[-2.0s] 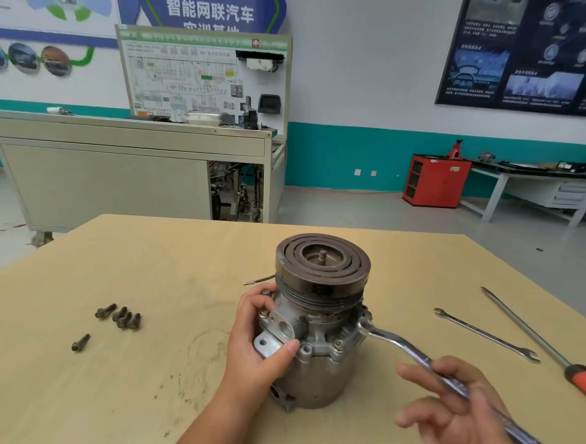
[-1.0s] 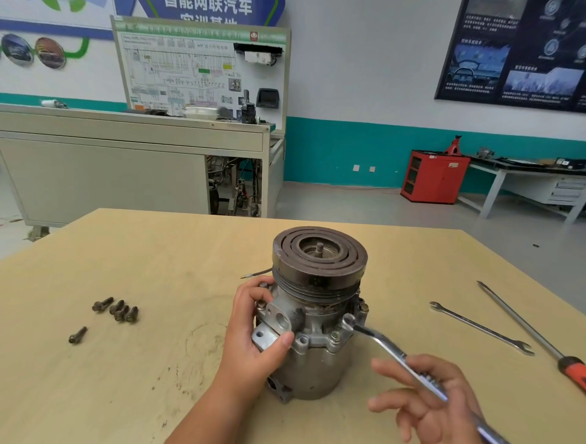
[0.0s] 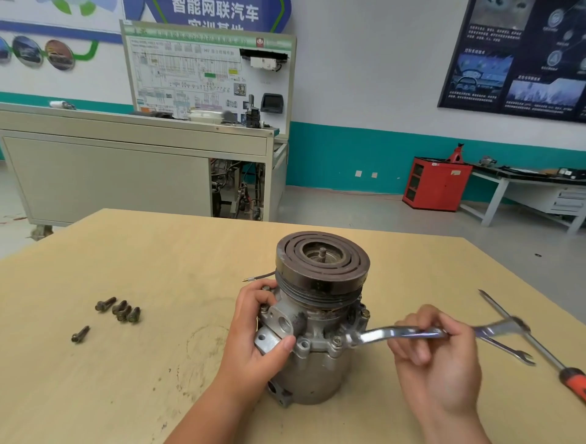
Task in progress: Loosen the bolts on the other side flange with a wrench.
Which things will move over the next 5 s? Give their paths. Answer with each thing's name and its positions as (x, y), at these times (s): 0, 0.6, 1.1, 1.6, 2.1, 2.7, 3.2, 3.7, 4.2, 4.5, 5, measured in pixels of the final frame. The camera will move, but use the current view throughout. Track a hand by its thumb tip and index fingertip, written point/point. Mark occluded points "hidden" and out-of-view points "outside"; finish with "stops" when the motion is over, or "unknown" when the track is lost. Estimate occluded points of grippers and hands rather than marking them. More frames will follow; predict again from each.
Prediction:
chrome offset ring wrench: (438, 332) (408, 391) (430, 391) (420, 315) (413, 399) (418, 395) (388, 295) (422, 405) (459, 396) (389, 301) (415, 403)
left hand: (292, 330)/(280, 302) (292, 330)/(279, 303) (292, 329)/(280, 301) (292, 329)/(280, 303) (292, 330)/(280, 302) (291, 329)/(270, 297) (315, 332)/(333, 324) (317, 335)/(310, 322) (313, 332)/(336, 325) (316, 332)/(340, 321) (318, 336)/(315, 322)
right hand: (433, 311)/(421, 332) (378, 407)/(402, 402) (426, 363)/(392, 376) (421, 306)/(409, 308) outside/(392, 407) (417, 440)/(374, 372) (380, 286)/(364, 286) (377, 407)/outside (445, 370)/(379, 347) (396, 271)/(388, 288) outside

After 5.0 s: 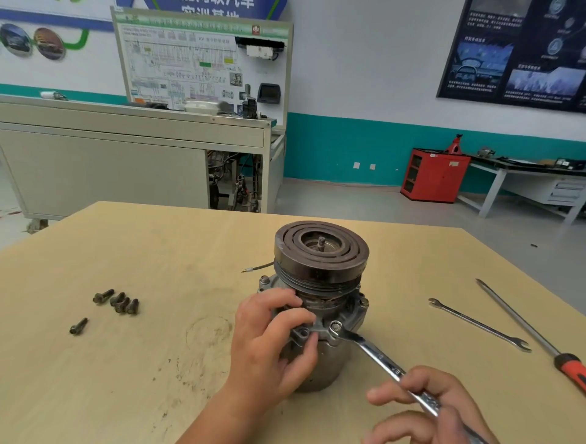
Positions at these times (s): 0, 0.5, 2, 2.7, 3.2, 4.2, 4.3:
chrome offset ring wrench: (415, 389) (387, 291) (459, 339) (454, 345) (440, 279) (421, 309) (392, 283)
left hand: (317, 325)/(314, 311) (314, 326)/(324, 323) (315, 327)/(312, 304) (311, 325)/(333, 311) (312, 327)/(318, 289) (310, 325)/(334, 312) (311, 325)/(335, 312)
right hand: outside/(420, 432) (401, 280)/(378, 287) (504, 332)/(440, 330) (471, 319)/(442, 342) (445, 263)/(441, 274) (417, 301)/(400, 308) (392, 280)/(378, 290)

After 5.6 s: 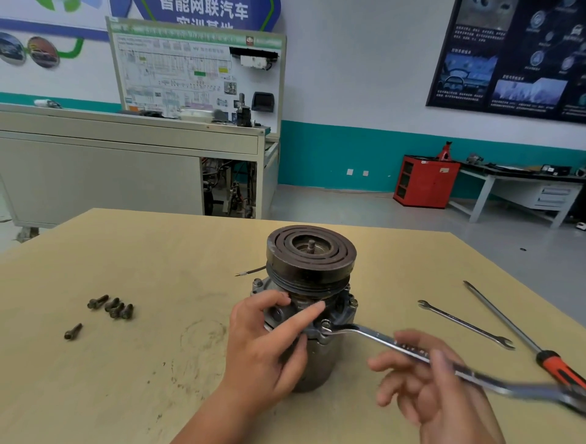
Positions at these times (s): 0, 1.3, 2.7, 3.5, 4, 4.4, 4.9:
chrome offset ring wrench: (444, 366) (398, 374) (424, 288) (433, 336) (449, 336) (406, 379) (394, 298)
left hand: (303, 327)/(319, 298) (304, 327)/(313, 303) (303, 329)/(315, 306) (301, 323)/(324, 310) (303, 330)/(309, 301) (304, 330)/(314, 306) (302, 329)/(329, 315)
right hand: (421, 325)/(388, 337) (396, 432)/(391, 403) (436, 261)/(418, 290) (414, 307)/(387, 319) (462, 315)/(418, 324) outside/(361, 372) (401, 292)/(374, 296)

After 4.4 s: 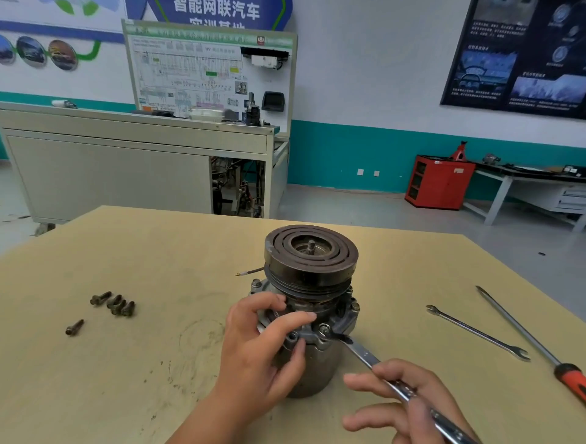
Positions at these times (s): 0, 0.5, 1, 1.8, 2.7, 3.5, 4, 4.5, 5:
chrome offset ring wrench: (405, 392) (399, 302) (439, 383) (392, 306) (415, 317) (399, 360) (387, 395) (403, 296) (411, 385)
left hand: (302, 332)/(312, 308) (299, 331)/(327, 318) (304, 333)/(310, 309) (300, 331)/(323, 311) (300, 330)/(325, 315) (302, 335)/(311, 303) (300, 332)/(324, 313) (299, 329)/(319, 300) (301, 332)/(315, 304)
right hand: outside/(358, 380) (406, 296)/(377, 299) (482, 432)/(409, 368) (399, 297)/(391, 298) (418, 297)/(395, 312) unknown

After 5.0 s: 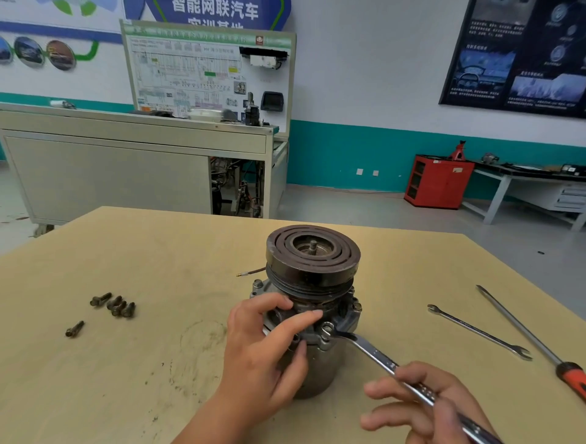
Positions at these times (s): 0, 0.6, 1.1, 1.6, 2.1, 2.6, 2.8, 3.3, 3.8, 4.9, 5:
chrome offset ring wrench: (417, 387) (392, 287) (426, 392) (388, 301) (455, 378) (446, 372) (397, 304) (410, 312) (426, 322) (385, 295) (400, 294)
left hand: (303, 334)/(318, 305) (300, 334)/(327, 317) (303, 335)/(314, 302) (300, 332)/(329, 318) (302, 334)/(315, 304) (301, 331)/(324, 315) (299, 332)/(328, 318) (302, 334)/(317, 306) (300, 333)/(327, 319) (302, 331)/(328, 318) (301, 331)/(327, 310)
right hand: outside/(401, 406) (399, 273)/(378, 280) outside/(390, 397) (395, 301)/(383, 297) (499, 389)/(445, 383) (421, 339)/(419, 354) (388, 304)/(374, 301) unknown

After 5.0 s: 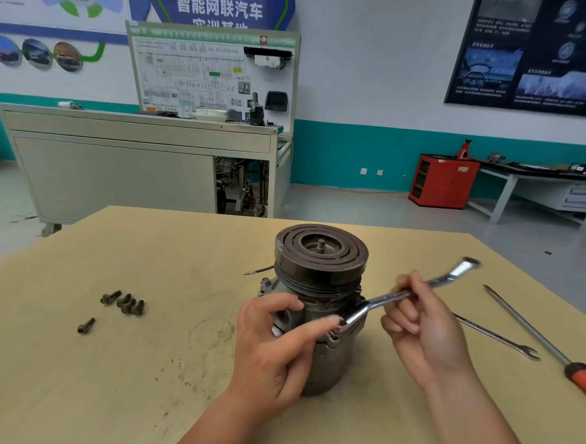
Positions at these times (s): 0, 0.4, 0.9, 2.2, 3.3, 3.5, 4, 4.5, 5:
chrome offset ring wrench: (408, 292) (429, 383) (382, 283) (464, 352) (438, 305) (468, 353) (400, 393) (445, 316) (400, 389)
left hand: (309, 328)/(335, 308) (311, 332)/(326, 304) (309, 331)/(340, 318) (312, 331)/(321, 298) (310, 331)/(318, 290) (311, 331)/(320, 296) (310, 330)/(332, 306) (311, 331)/(321, 291) (310, 331)/(330, 303)
right hand: (412, 275)/(396, 286) outside/(415, 388) (390, 281)/(375, 287) (492, 336)/(454, 354) (445, 288)/(431, 296) (505, 345)/(440, 333) outside/(341, 405) (444, 305)/(429, 305) outside/(352, 434)

